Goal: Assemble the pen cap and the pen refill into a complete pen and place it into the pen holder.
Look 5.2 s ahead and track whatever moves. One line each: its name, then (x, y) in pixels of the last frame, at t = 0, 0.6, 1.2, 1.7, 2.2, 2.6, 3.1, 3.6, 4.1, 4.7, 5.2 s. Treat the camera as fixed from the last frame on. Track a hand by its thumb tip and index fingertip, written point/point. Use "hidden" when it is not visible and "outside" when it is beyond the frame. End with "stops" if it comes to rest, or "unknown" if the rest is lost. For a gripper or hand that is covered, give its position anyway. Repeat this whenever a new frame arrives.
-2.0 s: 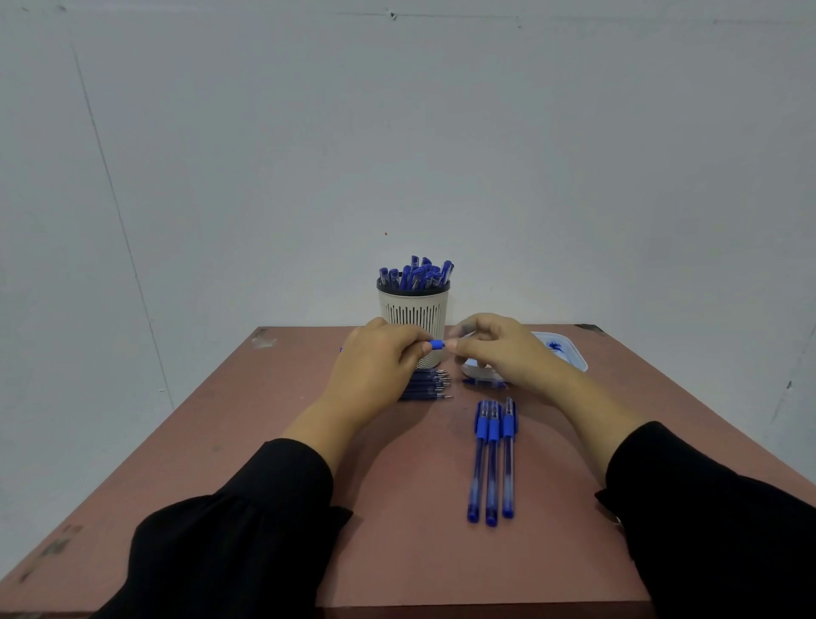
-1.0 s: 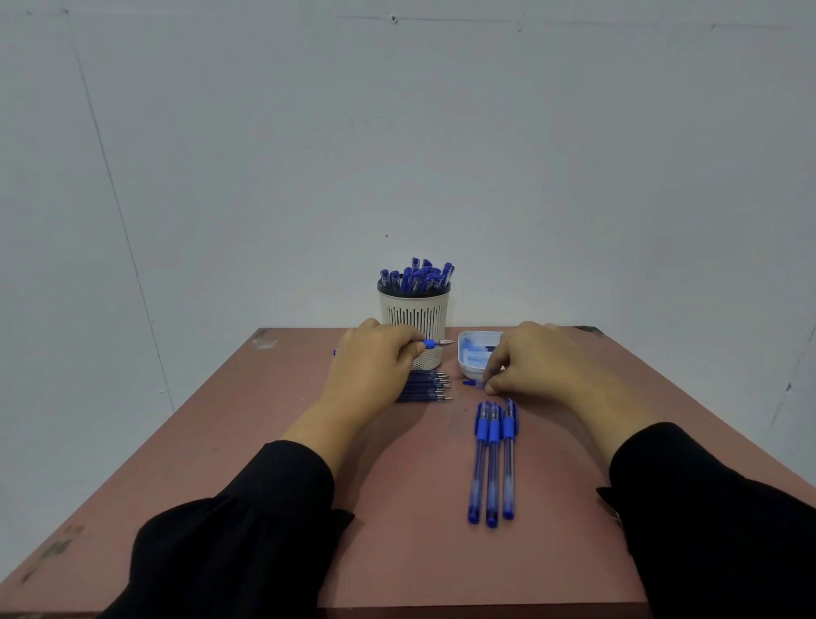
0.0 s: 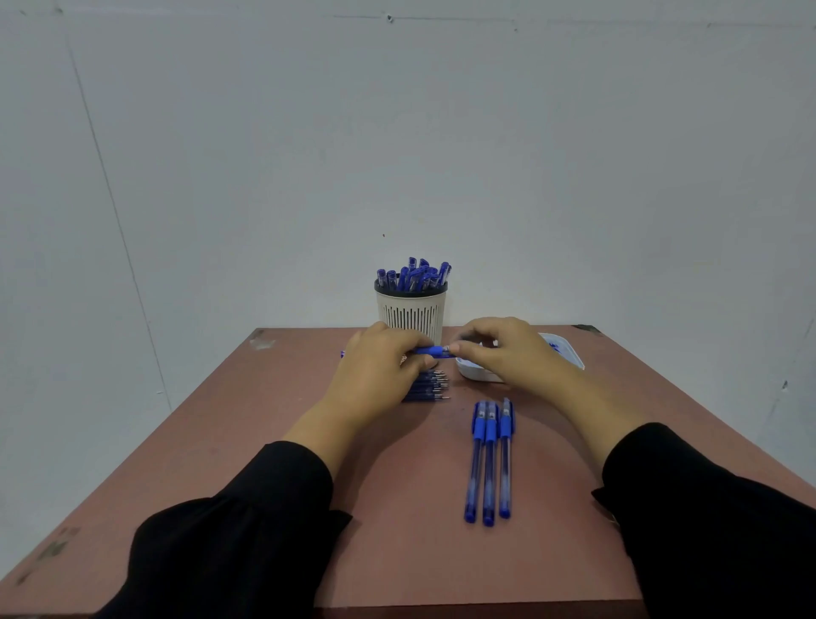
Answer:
blue gel pen: (411, 352) (420, 346) (464, 219) (420, 269) hidden hidden hidden hidden hidden hidden hidden
blue pen cap: (441, 351) (448, 342) (498, 193) hidden hidden hidden hidden hidden hidden hidden hidden
blue gel pen: (476, 462) (476, 462) (476, 462) (476, 462) (476, 462) (469, 458) (424, 393) (409, 379) (404, 375) (378, 371) (393, 369)
blue pen cap: (479, 413) (479, 413) (479, 413) (479, 413) (479, 413) (475, 411) (465, 375) (461, 368) (467, 370) (482, 391) (480, 389)
silver pen nose cone: hidden hidden hidden hidden hidden hidden hidden hidden hidden (427, 353) (448, 365)
left hand: (430, 347)/(436, 343) (429, 333)/(426, 346) (417, 313)/(363, 279) (432, 319)/(388, 288) (451, 367)/(438, 373) (483, 433)/(461, 432) (440, 388)/(436, 389) (449, 368)/(438, 384) (460, 366)/(439, 382) (421, 346)/(412, 361) (433, 361)/(439, 357)
right hand: (448, 345)/(450, 353) (446, 344)/(440, 340) (500, 195)/(509, 183) (419, 235)/(426, 265) (483, 329)/(479, 350) (477, 378)/(483, 393) (474, 367)/(463, 367) (467, 370)/(454, 365) (468, 369)/(461, 367) (494, 389)/(484, 388) (483, 377)/(483, 379)

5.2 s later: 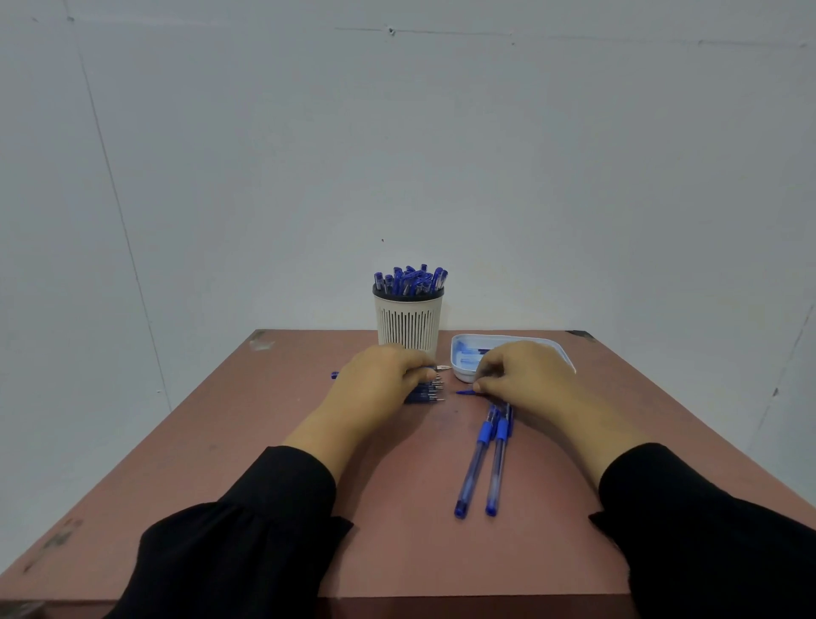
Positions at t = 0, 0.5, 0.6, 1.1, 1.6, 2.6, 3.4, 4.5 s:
blue gel pen: (389, 371) (398, 368) (400, 368) (399, 368) (399, 369) (385, 363) (360, 347) (335, 341)
silver pen nose cone: (442, 368) (453, 363) (453, 363) (455, 361) (454, 364) (490, 398) stops
blue ink refill: hidden hidden hidden hidden hidden (438, 352) (443, 351) (416, 373)
left hand: (428, 363)/(435, 360) (435, 358)/(434, 366) (436, 356)/(435, 364) (437, 356)/(436, 362) (437, 357)/(435, 365) (418, 346)/(415, 357) (387, 339)/(399, 339) (362, 325)/(373, 324)
right hand: (477, 380)/(477, 382) (451, 375)/(454, 355) (449, 353)/(449, 352) (450, 362)/(449, 353) (460, 370)/(455, 359) (489, 396)/(479, 389) (486, 350)/(479, 356) (451, 352)/(444, 350)

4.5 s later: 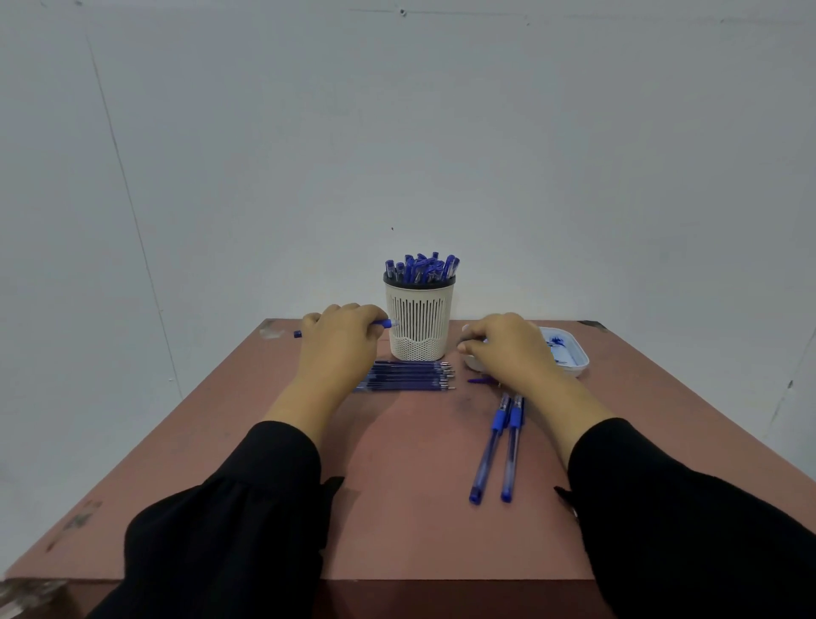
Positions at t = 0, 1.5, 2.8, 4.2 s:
blue gel pen: (345, 329) (370, 336) (388, 341) (388, 340)
silver pen nose cone: (501, 384) (501, 384) hidden (465, 335)
blue ink refill: hidden (458, 333) (441, 341) (441, 336)
left hand: (373, 313)/(384, 312) (402, 322)/(405, 327) (421, 331)/(423, 337) (416, 326)/(418, 333)
right hand: (463, 340)/(455, 339) (475, 321)/(464, 328) (446, 329)/(435, 321) (468, 333)/(466, 334)

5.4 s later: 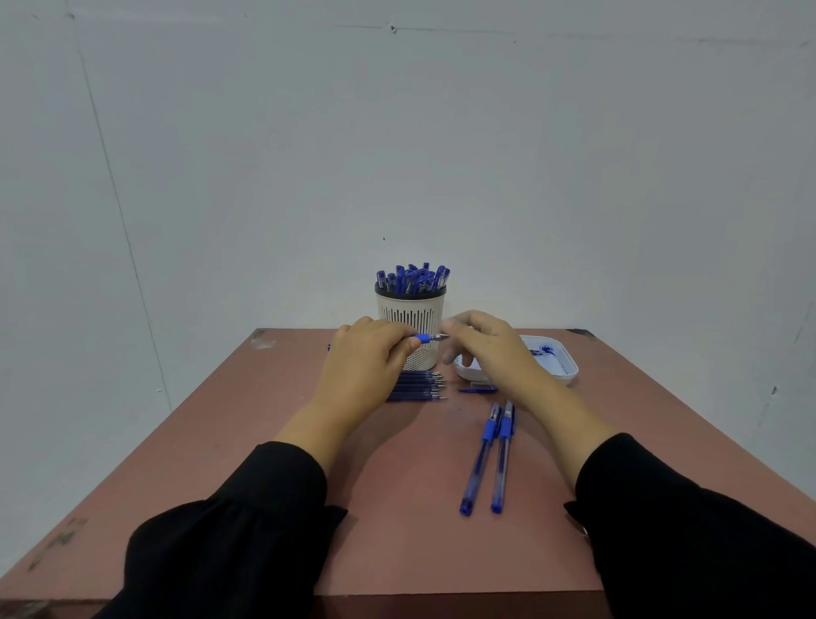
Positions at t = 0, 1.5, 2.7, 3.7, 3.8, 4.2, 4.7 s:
blue gel pen: (388, 341) (382, 348) (403, 342) (430, 221) (422, 232) (416, 274) hidden
blue pen cap: (478, 389) (451, 365) (446, 338) (454, 185) (435, 200) hidden hidden
left hand: (416, 333)/(418, 334) (410, 337)/(412, 340) (425, 332)/(432, 338) (428, 314)/(367, 270) (428, 313)/(377, 275) (422, 315)/(368, 276) (481, 396)/(463, 393)
right hand: (442, 318)/(436, 335) (452, 365)/(447, 360) (440, 341)/(442, 323) (441, 190)/(456, 175) (419, 210)/(429, 197) (406, 244)/(416, 268) (496, 350)/(495, 371)

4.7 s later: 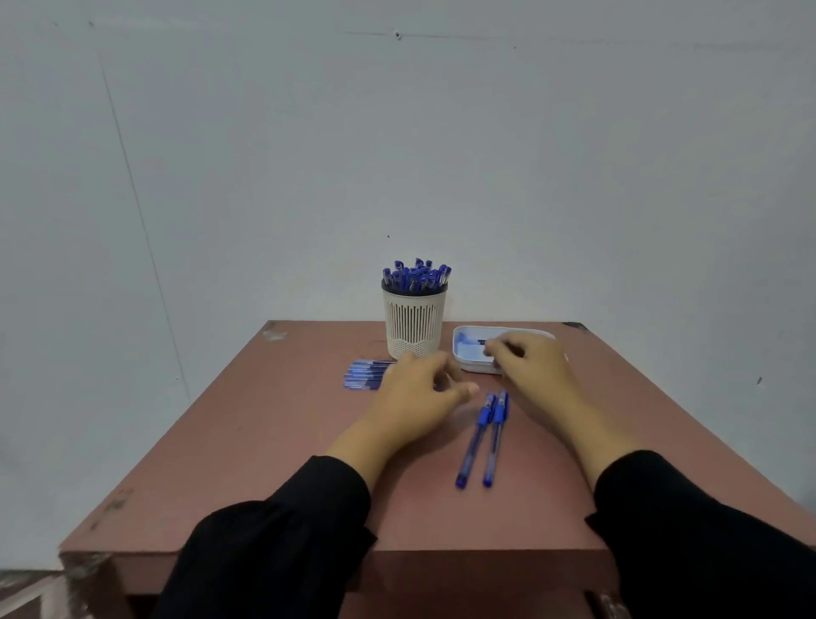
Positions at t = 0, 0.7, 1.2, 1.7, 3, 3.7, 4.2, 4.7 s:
blue gel pen: (476, 440) (465, 421) (411, 377) (402, 363) stops
blue pen cap: (488, 403) (489, 402) (453, 376) (462, 362) (466, 382) stops
left hand: (476, 385)/(460, 382) (465, 414)/(455, 420) (440, 376)/(442, 364) (447, 363)/(431, 372) (431, 359)/(436, 358) stops
right hand: (491, 343)/(490, 363) (494, 373)/(504, 394) (461, 373)/(454, 358) (458, 362)/(447, 358) (448, 356)/(448, 365) (453, 341)/(452, 378) (452, 340)/(450, 369) (452, 346)/(446, 358)

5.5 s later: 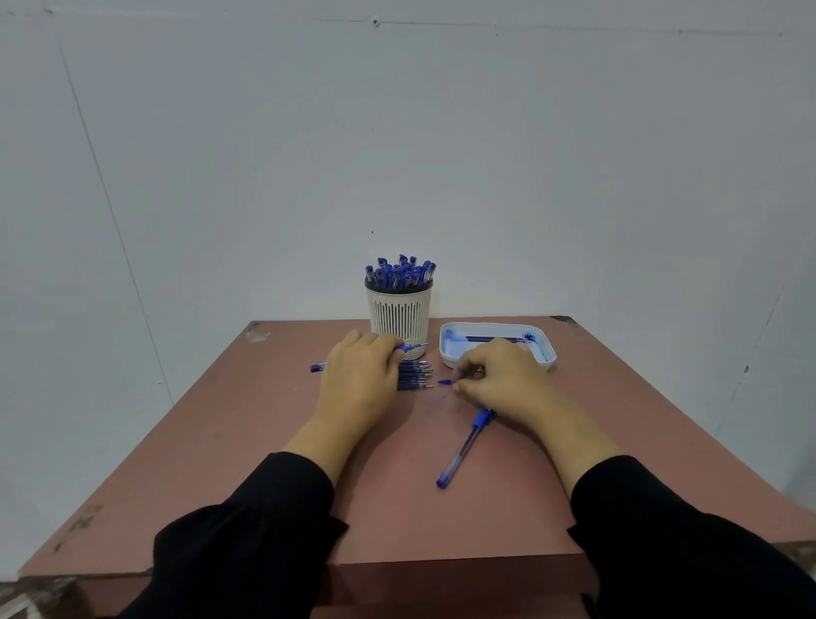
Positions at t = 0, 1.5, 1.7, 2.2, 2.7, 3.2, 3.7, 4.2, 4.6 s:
blue gel pen: (367, 357) (289, 341) (291, 341) (303, 342) (351, 348) (350, 350) stops
blue ink refill: (417, 346) (391, 360) (390, 360) (386, 362) hidden hidden hidden hidden hidden
blue ink refill: (491, 340) (491, 340) (491, 340) (491, 340) (478, 337) (477, 341) (478, 352) (430, 349) (427, 348)
left hand: (396, 346)/(396, 342) (319, 327)/(329, 324) (321, 327)/(331, 321) (333, 329)/(343, 324) (384, 342)/(392, 334) (382, 342)/(389, 336) (380, 343)/(389, 335) (381, 345)/(386, 342) (381, 347)/(384, 348)
right hand: (456, 384)/(451, 382) (424, 340)/(422, 348) (414, 341)/(410, 345) (414, 347)/(410, 348) (496, 339)/(485, 331) (499, 348)/(488, 342) (494, 348)/(486, 351) (445, 346)/(436, 350) (447, 342)/(436, 345)

